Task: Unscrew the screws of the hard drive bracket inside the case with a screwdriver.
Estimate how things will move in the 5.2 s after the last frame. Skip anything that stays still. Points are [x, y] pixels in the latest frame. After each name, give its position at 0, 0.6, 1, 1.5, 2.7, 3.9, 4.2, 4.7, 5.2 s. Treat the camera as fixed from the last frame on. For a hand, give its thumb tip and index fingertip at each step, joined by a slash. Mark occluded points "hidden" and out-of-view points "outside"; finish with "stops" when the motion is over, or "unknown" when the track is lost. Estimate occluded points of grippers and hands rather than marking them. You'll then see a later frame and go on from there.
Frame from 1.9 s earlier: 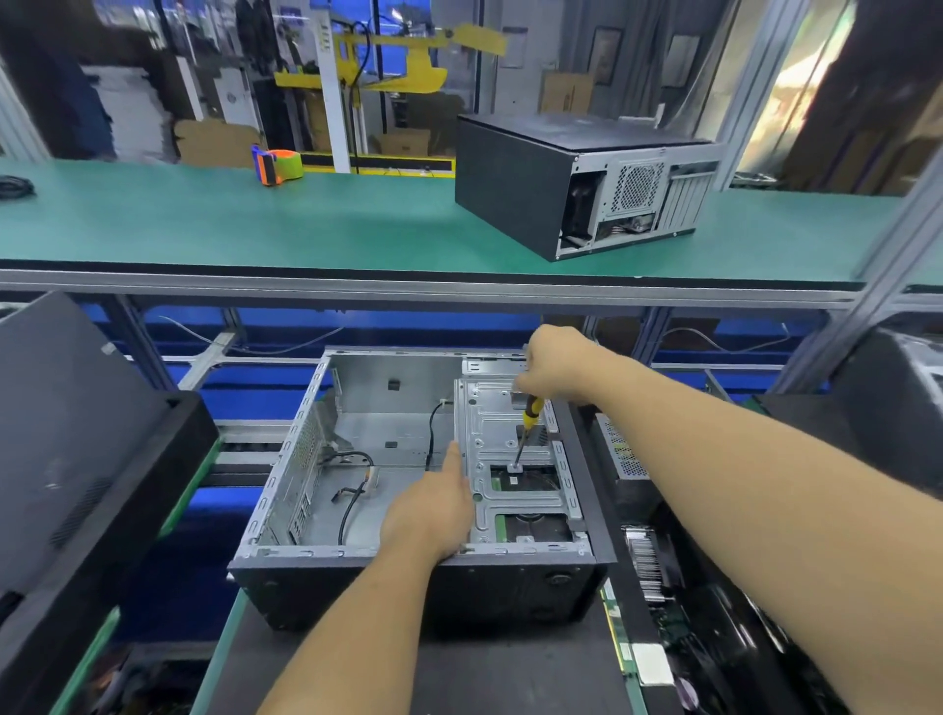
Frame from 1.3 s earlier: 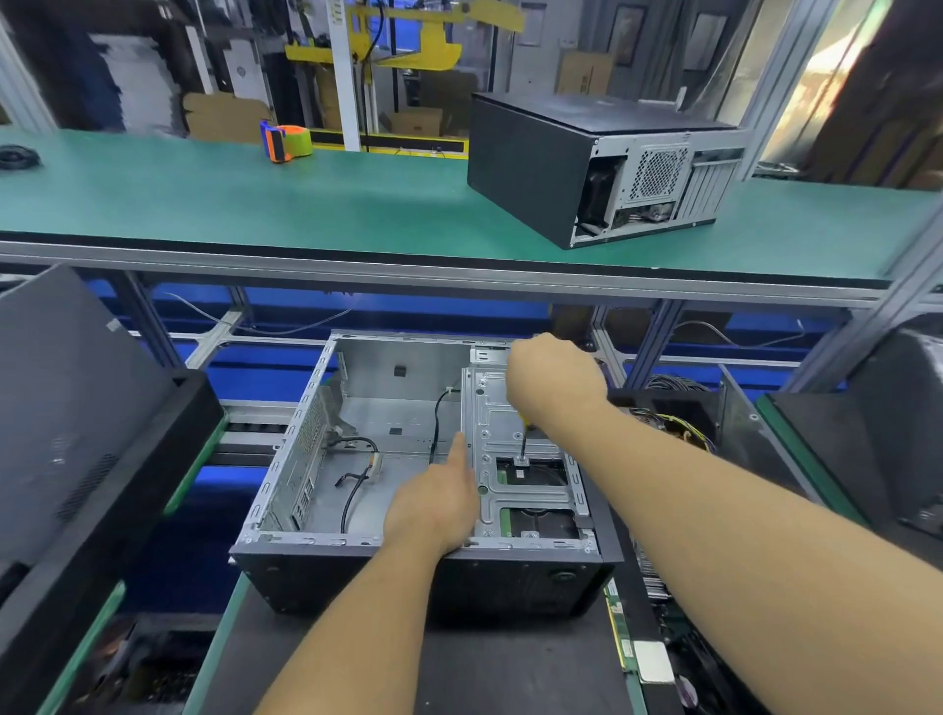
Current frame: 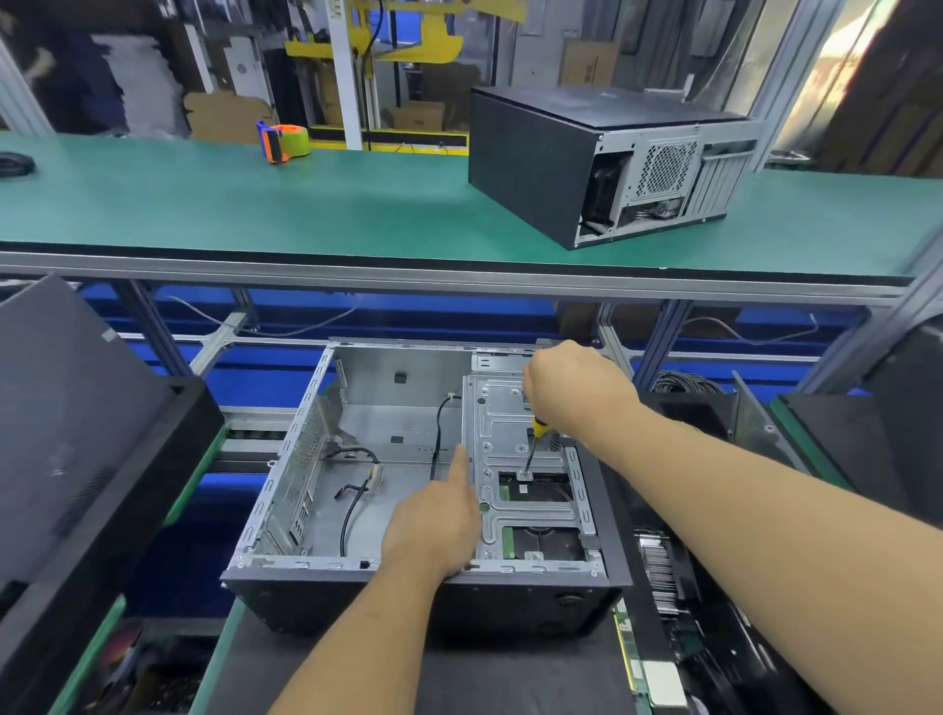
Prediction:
right hand: [558, 381]/[556, 395] [553, 376]/[573, 392] [548, 366]/[579, 394] [523, 374]/[552, 384] [523, 405]/[533, 405] [531, 384]/[546, 395] [521, 390]/[537, 388] [546, 394]/[535, 395] [539, 386]/[549, 395]

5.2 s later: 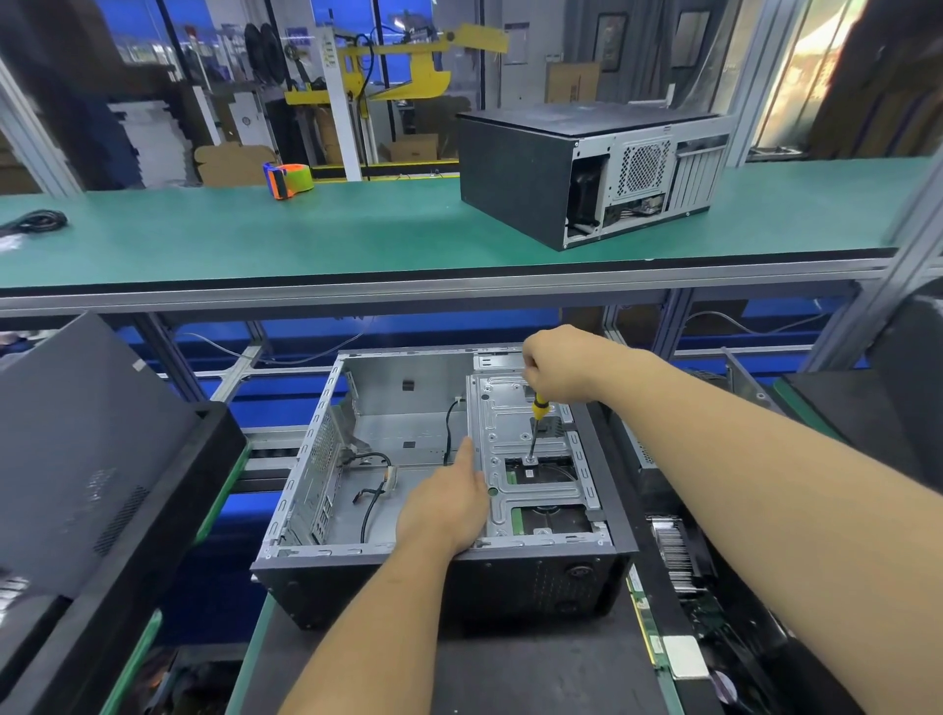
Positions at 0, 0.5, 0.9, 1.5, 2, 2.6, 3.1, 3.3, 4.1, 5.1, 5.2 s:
right hand: [533, 370]/[543, 378] [520, 361]/[549, 381] [533, 386]/[519, 381] [533, 384]/[516, 377] [532, 385]/[522, 390] [534, 381]/[530, 387] [528, 373]/[547, 383] [546, 385]/[524, 383] [519, 392]/[530, 380] [534, 388]/[517, 385] [532, 396]/[516, 385]

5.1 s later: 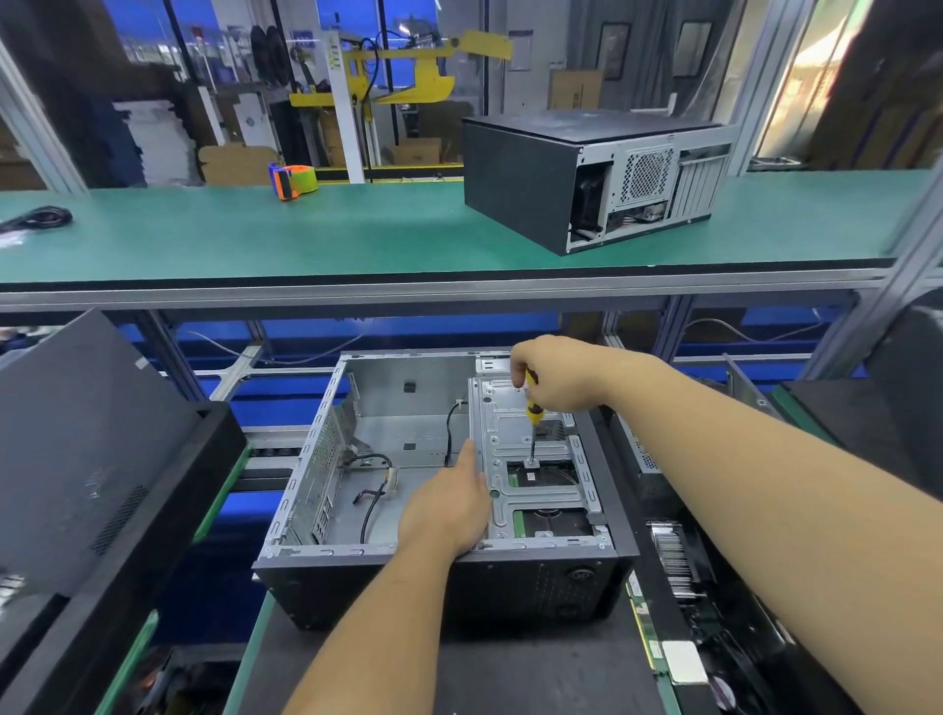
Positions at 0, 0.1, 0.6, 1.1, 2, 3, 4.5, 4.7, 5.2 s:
right hand: [537, 391]/[521, 388] [535, 399]/[520, 387] [546, 399]/[522, 387] [539, 391]/[519, 386] [513, 370]/[546, 386] [537, 406]/[520, 393] [541, 386]/[530, 387] [542, 405]/[515, 389] [546, 396]/[517, 386]

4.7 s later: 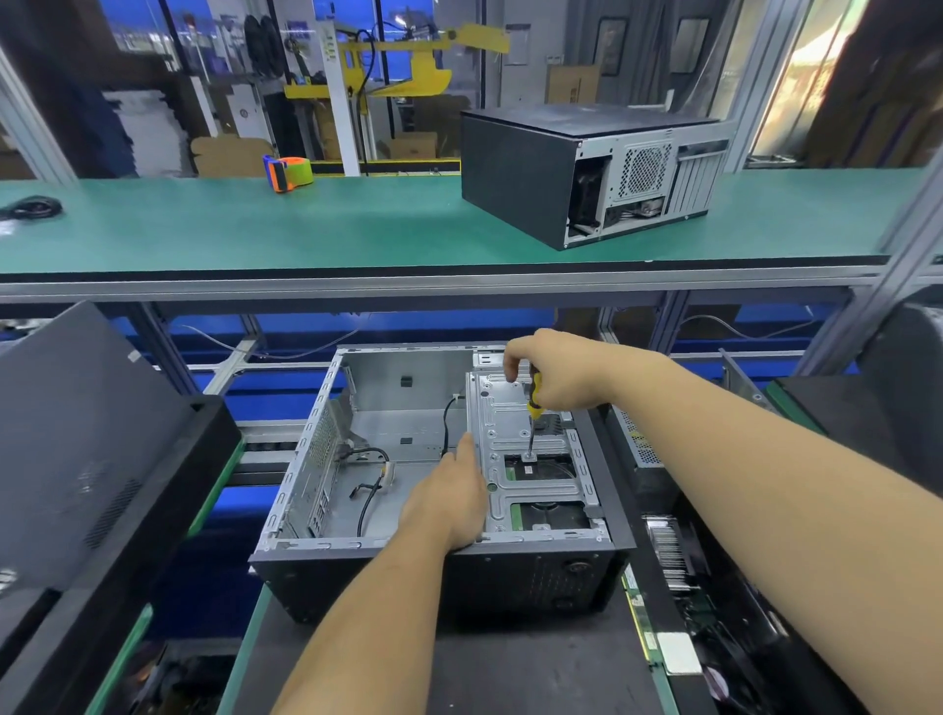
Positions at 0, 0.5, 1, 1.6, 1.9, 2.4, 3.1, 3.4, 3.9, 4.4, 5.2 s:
yellow and black screwdriver: [535, 407] [535, 406] [543, 400] [547, 400] [559, 384] [572, 397] [662, 356] [733, 385] [664, 364] [526, 426] [523, 456]
left hand: [474, 472]/[465, 429] [475, 467]/[468, 429] [509, 456]/[502, 433] [528, 450]/[524, 449] [528, 448]/[526, 460] [529, 452]/[530, 456] [615, 448]/[608, 454] [718, 515]/[691, 516] [529, 430]/[524, 411] [466, 470]/[464, 489] [476, 471]/[474, 488]
right hand: [540, 399]/[513, 383] [545, 389]/[516, 379] [544, 377]/[529, 352] [546, 376]/[541, 341] [567, 355]/[564, 322] [581, 370]/[579, 339] [656, 347]/[674, 308] [724, 379]/[735, 345] [654, 361]/[663, 321] [524, 385]/[528, 370] [517, 413]/[523, 406]

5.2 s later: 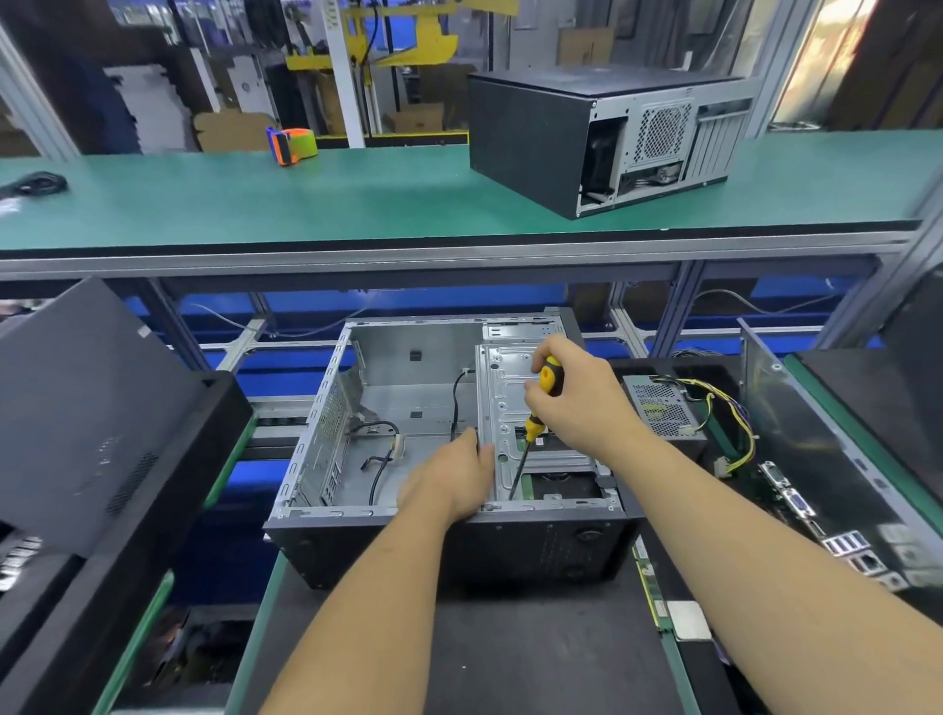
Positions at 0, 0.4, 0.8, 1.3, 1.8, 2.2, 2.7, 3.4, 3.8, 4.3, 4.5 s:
yellow and black screwdriver: [535, 426] [524, 431] [518, 454] [516, 468] [513, 483] [516, 468] [519, 450] [527, 454] [512, 460] [507, 461] [508, 448]
left hand: [486, 443]/[485, 460] [486, 443]/[481, 463] [485, 444]/[483, 465] [475, 459]/[479, 464] [488, 447]/[482, 439] [477, 469]/[485, 475] [489, 444]/[483, 451] [487, 444]/[481, 462] [484, 448]/[481, 462] [471, 472]/[477, 480] [476, 468]/[477, 475]
right hand: [528, 383]/[535, 376] [508, 395]/[519, 386] [510, 392]/[517, 400] [526, 407]/[501, 403] [531, 421]/[533, 435] [491, 432]/[510, 442] [493, 393]/[530, 410] [499, 415]/[537, 425] [499, 429]/[503, 430] [495, 420]/[486, 423] [508, 428]/[484, 432]

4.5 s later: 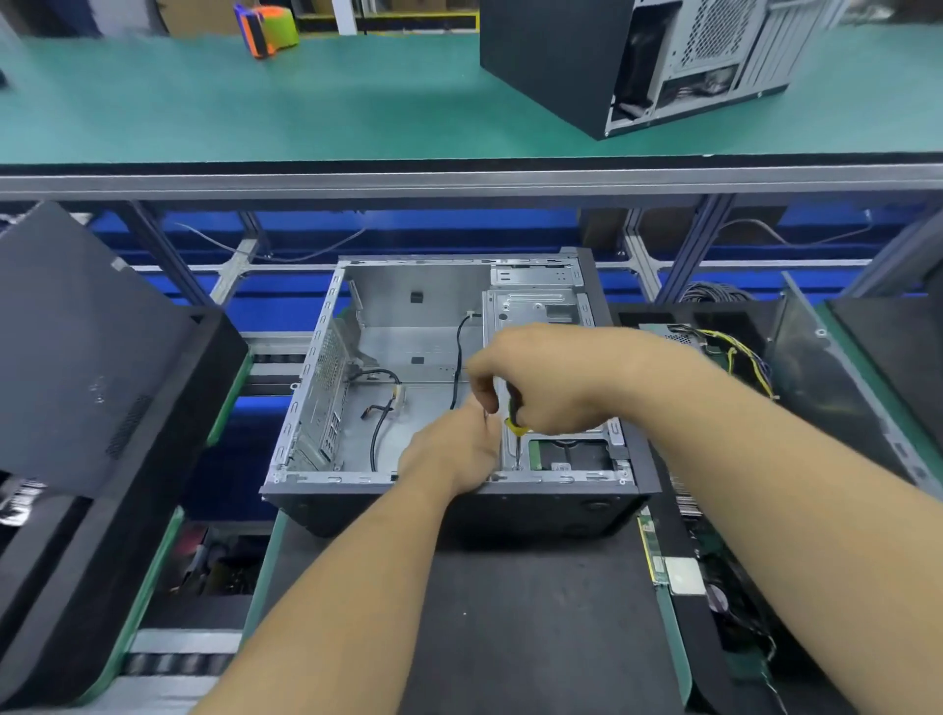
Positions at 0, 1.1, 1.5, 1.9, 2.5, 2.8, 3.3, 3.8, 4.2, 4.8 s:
left hand: [481, 427]/[481, 435] [492, 409]/[492, 402] [495, 409]/[491, 408] [494, 409]/[492, 403] [494, 411]/[491, 400] [496, 411]/[494, 410] [495, 410]/[493, 404] [494, 408]/[490, 409] [492, 409]/[490, 432] [482, 414]/[482, 417]
right hand: [518, 403]/[492, 407] [518, 373]/[541, 390] [525, 408]/[506, 398] [516, 384]/[515, 390] [530, 368]/[545, 390] [524, 404]/[497, 397] [519, 394]/[510, 389] [525, 381]/[528, 382] [510, 364]/[540, 392] [501, 376]/[523, 394]

